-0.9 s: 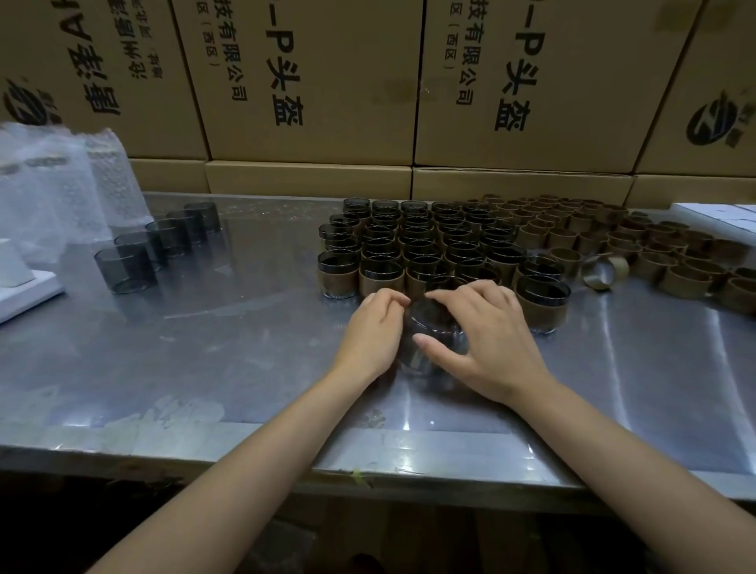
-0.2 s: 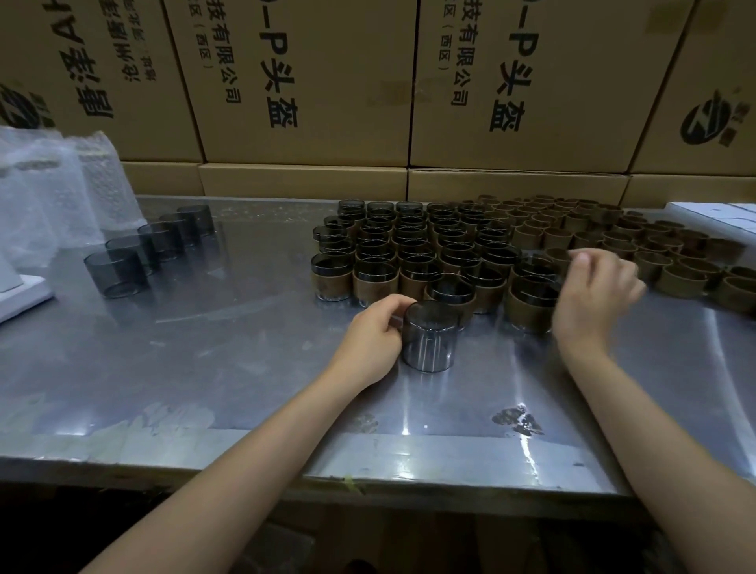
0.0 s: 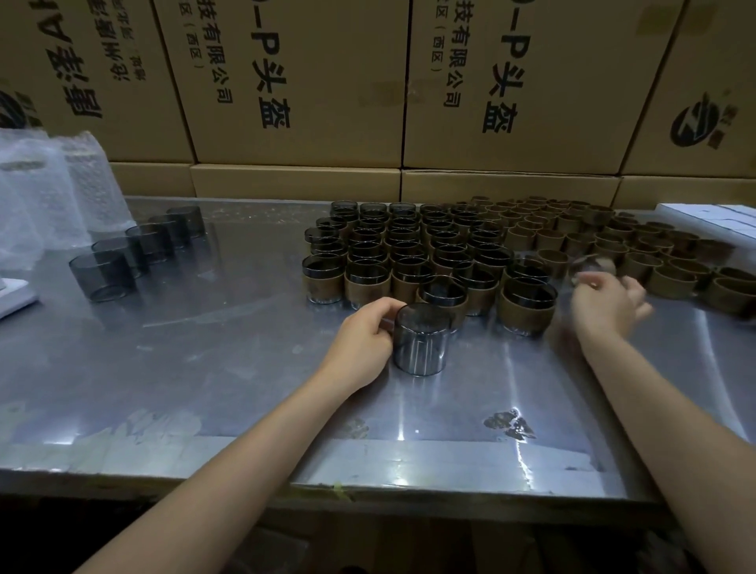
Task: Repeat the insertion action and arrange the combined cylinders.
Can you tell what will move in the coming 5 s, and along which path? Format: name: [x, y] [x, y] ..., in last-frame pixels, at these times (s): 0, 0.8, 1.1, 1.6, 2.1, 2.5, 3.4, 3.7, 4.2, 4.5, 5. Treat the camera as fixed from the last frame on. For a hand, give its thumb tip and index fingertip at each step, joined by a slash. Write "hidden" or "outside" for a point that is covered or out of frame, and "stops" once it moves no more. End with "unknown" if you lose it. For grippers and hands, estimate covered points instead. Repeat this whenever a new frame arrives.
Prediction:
smoky glass cup: [422, 340] [421, 340] [419, 345] [419, 345] [416, 341] [421, 342] [435, 325] [424, 305] [429, 306] [436, 315] [424, 328]
brown ring sleeve: [592, 271] [581, 270] [575, 212] [409, 283] [415, 315] [421, 313] [434, 300] [424, 289] [429, 299] [436, 311] [423, 316]
left hand: [372, 335]/[411, 315] [369, 328]/[409, 310] [385, 292]/[401, 287] [429, 298]/[418, 259] [442, 346]/[420, 295] [430, 327]/[424, 294] [407, 290]/[417, 296] [408, 290]/[414, 276] [414, 287]/[437, 294] [406, 291]/[445, 302] [406, 286]/[428, 299]
right hand: [589, 288]/[577, 276] [584, 273]/[589, 273] [570, 233]/[564, 228] [425, 306]/[419, 286] [424, 321]/[415, 296] [435, 316]/[416, 292] [452, 288]/[445, 262] [443, 293]/[424, 279] [453, 306]/[419, 295] [479, 307]/[425, 297] [471, 275]/[418, 280]

